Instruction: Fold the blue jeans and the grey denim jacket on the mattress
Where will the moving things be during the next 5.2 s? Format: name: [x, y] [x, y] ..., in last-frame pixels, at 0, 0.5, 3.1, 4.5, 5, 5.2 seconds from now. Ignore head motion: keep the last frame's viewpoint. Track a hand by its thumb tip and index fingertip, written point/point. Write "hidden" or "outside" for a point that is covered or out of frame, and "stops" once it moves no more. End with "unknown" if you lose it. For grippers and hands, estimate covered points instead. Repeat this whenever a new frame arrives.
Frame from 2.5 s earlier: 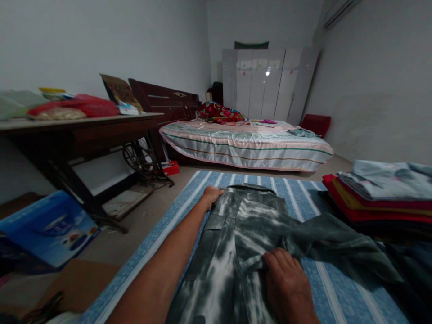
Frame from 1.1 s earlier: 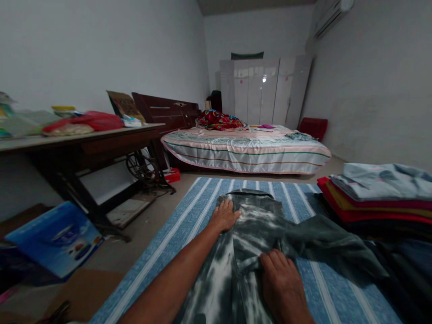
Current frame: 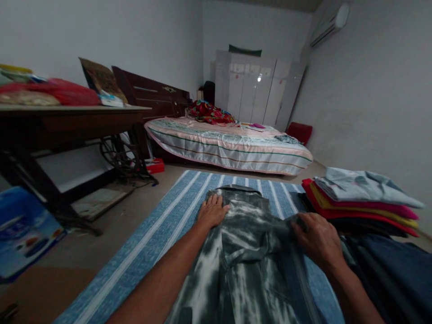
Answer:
grey tie-dye denim jacket: [242, 252] [244, 252] [249, 268] [250, 253] [242, 274] [233, 286]
left hand: [227, 205]/[220, 197] [229, 198]/[221, 202] [233, 199]/[222, 197] [233, 199]/[222, 197] [221, 257]/[227, 246] [220, 283]/[227, 264]
right hand: [293, 223]/[293, 218] [313, 242]/[311, 218] unknown

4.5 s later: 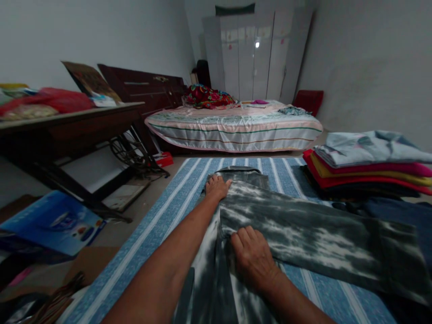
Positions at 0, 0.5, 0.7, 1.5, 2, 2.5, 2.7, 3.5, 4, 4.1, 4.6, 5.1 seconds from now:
grey tie-dye denim jacket: [246, 225] [237, 242] [229, 252] [228, 254] [228, 251] [230, 239] [233, 229] [242, 227] [241, 224] [241, 224] [239, 226] [236, 229]
left hand: [230, 179]/[221, 179] [217, 230]/[223, 221] [216, 250]/[224, 235] [215, 253]/[224, 230] [214, 254]/[229, 234] [215, 237]/[228, 227] [230, 212]/[235, 205] [256, 199]/[246, 186] [254, 198]/[246, 187] [249, 196]/[244, 188] [243, 197]/[238, 187] [245, 197]/[239, 187]
right hand: [238, 242]/[234, 245] [239, 239]/[235, 244] [240, 240]/[236, 245] [235, 241]/[232, 249] [234, 246]/[229, 250] [233, 248]/[229, 251] [232, 249]/[229, 253] [231, 251]/[228, 254] [232, 250]/[227, 254] [232, 250]/[227, 254] [233, 254]/[227, 255] [237, 255]/[227, 251]

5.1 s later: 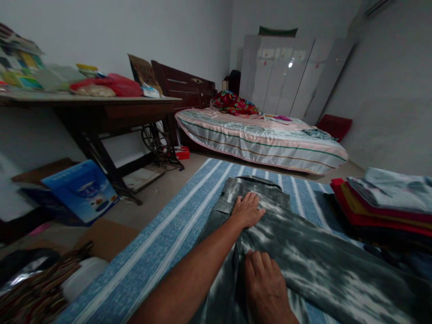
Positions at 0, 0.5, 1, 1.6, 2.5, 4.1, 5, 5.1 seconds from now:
grey tie-dye denim jacket: [253, 241] [258, 237] [262, 243] [261, 244] [256, 241] [254, 272] outside outside
right hand: [254, 270]/[244, 262] [257, 257]/[253, 255] [350, 243]/[349, 237] [360, 251]/[378, 260] [199, 275]/[216, 283] [282, 246]/[276, 246] [284, 250]/[279, 248] [283, 249]/[279, 248]

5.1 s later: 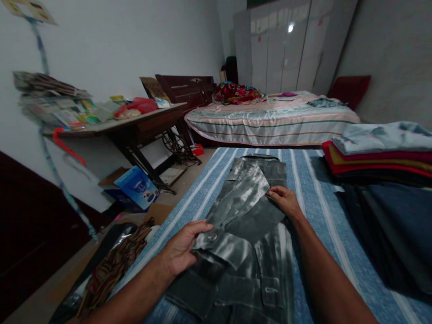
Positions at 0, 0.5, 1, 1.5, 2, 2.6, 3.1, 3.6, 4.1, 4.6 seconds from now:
grey tie-dye denim jacket: [246, 225] [248, 231] [247, 225] [247, 216] [248, 215] [247, 211] [249, 207] [249, 209] [246, 209] [245, 216]
left hand: [214, 232]/[207, 225] [216, 245]/[213, 235] [221, 240]/[223, 226] [250, 233]/[244, 209] [255, 204]/[249, 191] [265, 178]/[262, 174] [271, 177]/[265, 170] [271, 177]/[265, 171] [265, 182]/[262, 177] [254, 216]/[248, 195]
right hand: [269, 193]/[268, 194] [270, 197]/[269, 195] [268, 194]/[265, 194] [248, 203]/[253, 190] [250, 202]/[253, 190] [246, 201]/[251, 188] [246, 201]/[252, 187] [247, 201]/[253, 188] [248, 202]/[252, 190] [249, 204]/[253, 192]

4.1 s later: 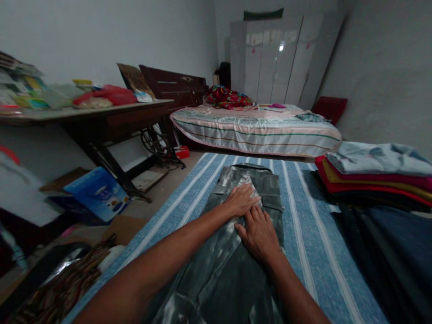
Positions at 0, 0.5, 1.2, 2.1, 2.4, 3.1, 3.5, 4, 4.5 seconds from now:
grey tie-dye denim jacket: [236, 236] [235, 246] [235, 265] [235, 265] [235, 265] [235, 265] [235, 265] [235, 265] [237, 260]
left hand: [259, 200]/[255, 192] [246, 244]/[239, 215] [235, 270]/[231, 237] [236, 268]/[234, 242] [236, 269]/[232, 252] outside outside outside outside
right hand: [239, 225]/[244, 208] [239, 227]/[244, 211] [240, 243]/[247, 220] [235, 305]/[240, 272] outside outside outside outside outside

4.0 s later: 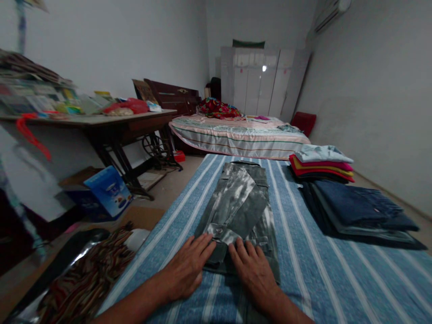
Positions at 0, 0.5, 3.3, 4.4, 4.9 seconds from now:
grey tie-dye denim jacket: [240, 212] [241, 208] [245, 218] [241, 186] [241, 187]
left hand: [192, 276]/[217, 246] [198, 268]/[218, 242] [261, 233]/[263, 217] unknown

